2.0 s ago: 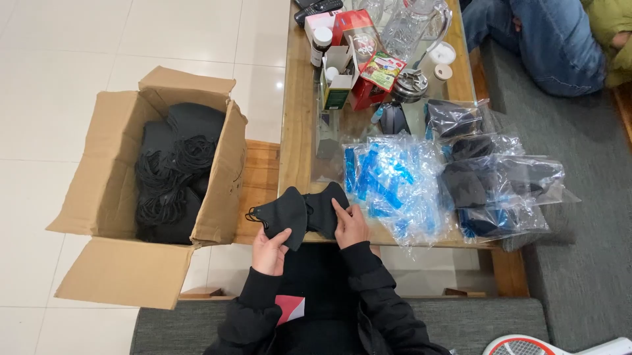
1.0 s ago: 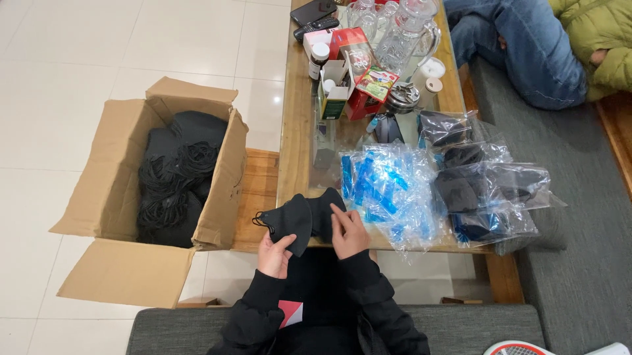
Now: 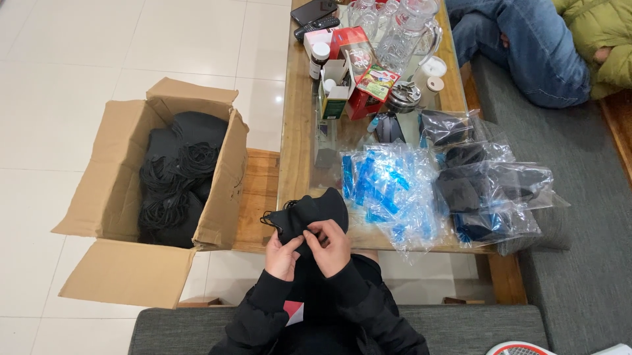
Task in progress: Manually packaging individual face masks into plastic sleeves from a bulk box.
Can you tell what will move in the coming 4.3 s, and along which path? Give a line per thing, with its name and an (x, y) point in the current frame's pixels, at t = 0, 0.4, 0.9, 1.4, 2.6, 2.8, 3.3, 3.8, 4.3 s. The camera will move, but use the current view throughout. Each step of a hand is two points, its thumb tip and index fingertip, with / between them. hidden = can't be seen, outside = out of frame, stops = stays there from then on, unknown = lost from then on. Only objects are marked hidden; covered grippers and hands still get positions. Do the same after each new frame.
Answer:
black face mask: (286, 225) (289, 224) (279, 237) (266, 221) (273, 222) stops
black face mask: (297, 226) (305, 220) (283, 215) (316, 213) (321, 214) (320, 214) (319, 213) (320, 213) (323, 208)
left hand: (305, 235)/(294, 221) (308, 233)/(299, 222) (283, 233)/(274, 221) (272, 231)/(261, 219) (279, 232)/(270, 220) (280, 233)/(271, 221) stops
right hand: (306, 231)/(309, 228) (322, 222)/(319, 221) (310, 225)/(307, 224) (329, 213)/(337, 205) (337, 214)/(343, 202) (337, 213)/(343, 199) (336, 214)/(342, 200) (337, 214)/(344, 200) (303, 229)/(300, 208)

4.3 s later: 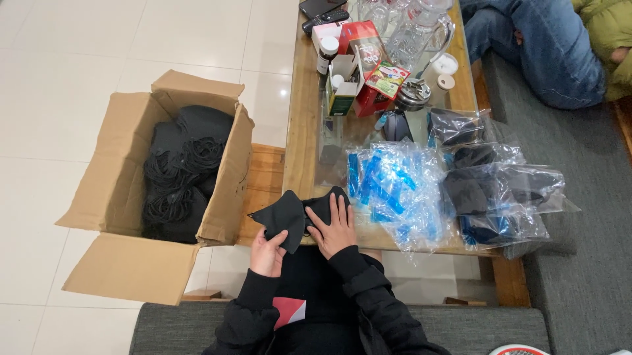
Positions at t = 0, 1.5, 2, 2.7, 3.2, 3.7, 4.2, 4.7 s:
black face mask: (281, 219) (304, 219) (312, 210) (323, 212) hidden hidden hidden hidden
left hand: (289, 229)/(279, 218) (307, 233)/(297, 219) (286, 240)/(280, 223) (308, 241)/(304, 218) (306, 235)/(298, 215) (320, 223)/(326, 199) (314, 228)/(331, 209) (311, 231)/(327, 210)
right hand: (308, 226)/(306, 206) (323, 221)/(321, 218) (328, 215)/(334, 213) (336, 216)/(354, 204) (327, 220)/(350, 209) (324, 222)/(336, 208) (329, 225)/(333, 214) (329, 229)/(331, 217)

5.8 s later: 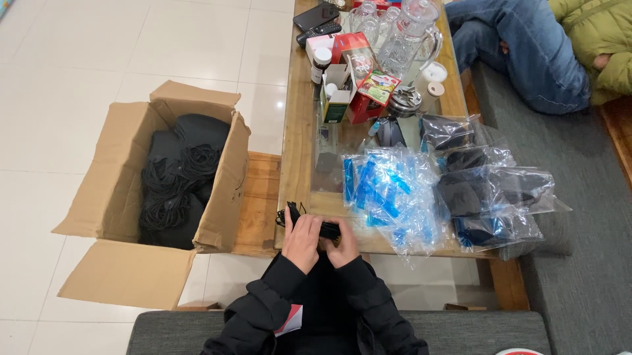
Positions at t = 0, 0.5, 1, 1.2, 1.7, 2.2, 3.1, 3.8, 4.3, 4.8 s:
stack of black face masks: (321, 228) (322, 222) (320, 229) (317, 229) (318, 231) (347, 226) (389, 232) (427, 224) (377, 230) (381, 217)
clear plastic sleeve with blue strip: hidden hidden hidden hidden hidden hidden hidden (377, 192) (382, 197) (396, 191)
left hand: (310, 239)/(321, 222) (316, 233)/(310, 205) (311, 228)/(310, 211) (310, 228)/(309, 215) (309, 231)/(307, 218) (313, 208)/(309, 203) (379, 185)/(376, 180) (360, 179)/(361, 177) (369, 179)/(367, 180) (383, 169)/(394, 165)
right hand: (324, 234)/(325, 221) (321, 230)/(333, 211) (316, 234)/(323, 218) (312, 234)/(324, 218) (311, 238)/(318, 225) (336, 232)/(347, 222) (381, 236)/(393, 227) (421, 223)/(434, 223) (373, 244)/(381, 214) (374, 216)/(390, 198)

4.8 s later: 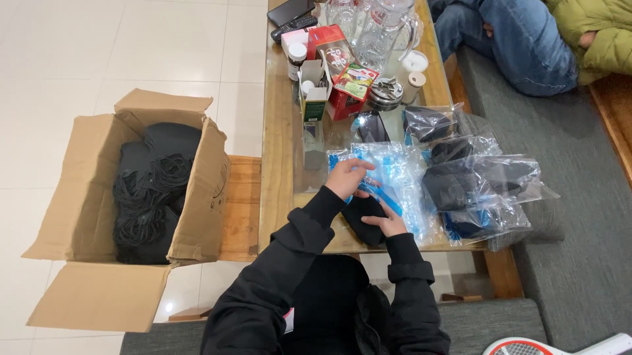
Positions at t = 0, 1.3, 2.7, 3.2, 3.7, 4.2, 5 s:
stack of black face masks: (364, 219) (348, 225) (322, 218) (318, 220) stops
clear plastic sleeve with blue strip: (377, 192) (290, 200) (281, 204) (280, 204) (287, 202) (296, 200) (303, 208)
left hand: (362, 170)/(373, 165) (317, 217)/(308, 206) (299, 217)/(303, 213) (299, 215)/(300, 211) (302, 214)/(301, 215) (310, 223)/(310, 225) (289, 223)/(249, 217)
right hand: (358, 218)/(375, 198) (346, 229)/(352, 215) (316, 215)/(329, 209) (310, 218)/(322, 210) (306, 224)/(321, 209) (310, 225)/(316, 214) (321, 215)/(324, 208)

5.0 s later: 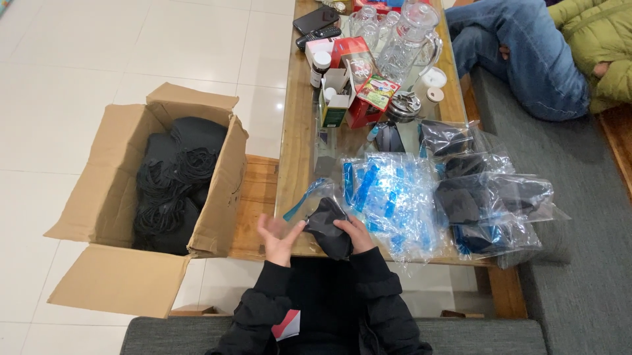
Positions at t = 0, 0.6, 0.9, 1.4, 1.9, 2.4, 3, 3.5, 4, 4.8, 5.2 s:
stack of black face masks: (328, 228) (319, 231) (306, 220) (301, 221) (305, 224) (330, 225) (332, 230) (373, 208) (441, 146) (426, 136) (426, 136)
clear plastic sleeve with blue strip: (316, 210) (308, 221) (302, 219) (302, 222) (307, 225) (329, 224) (328, 226) (377, 208) (447, 144) (435, 136) (435, 136)
left hand: (303, 224)/(262, 216) (318, 231)/(314, 229) (309, 223)/(307, 223) (312, 224)/(310, 228) (316, 220)/(323, 223) (323, 239)/(312, 225) (322, 228)/(312, 226) (311, 219)/(303, 207) (305, 218)/(302, 214) (306, 218)/(304, 214) (273, 227)/(269, 220)
right hand: (333, 218)/(336, 212) (318, 217)/(333, 215) (324, 233)/(330, 215) (318, 236)/(324, 225) (319, 232)/(329, 215) (351, 211)/(340, 207) (322, 247)/(341, 205) (382, 212)/(396, 202) (446, 146)/(466, 149) (438, 156)/(478, 156) (330, 228)/(329, 223)

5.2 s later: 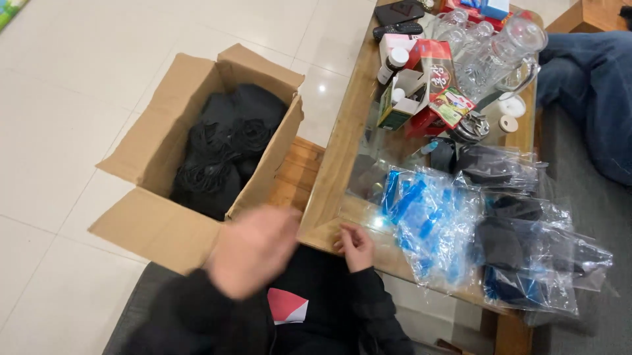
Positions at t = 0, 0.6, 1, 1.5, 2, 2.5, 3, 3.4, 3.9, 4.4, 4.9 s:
stack of black face masks: (255, 113) (218, 130) (223, 124) (196, 105) (334, 238) (339, 240) (341, 242) (358, 227) (331, 234) (329, 228) (326, 228)
left hand: (295, 229)/(291, 222) (226, 125)/(184, 122) (226, 128)/(199, 121) (198, 115)/(170, 94) (325, 242)/(337, 230) (332, 245)/(344, 233) (334, 246)/(345, 235) (344, 249)/(305, 225) (334, 233)/(334, 228) (340, 227)/(330, 229) (339, 230)/(332, 226)
right hand: (344, 230)/(343, 225) (329, 234)/(327, 230) (330, 234)/(327, 230) (329, 234)/(326, 230) (339, 245)/(344, 217) (343, 248)/(346, 230) (345, 248)/(348, 234) (359, 231)/(378, 222) (333, 237)/(339, 227) (336, 236)/(358, 217) (345, 236)/(345, 235)

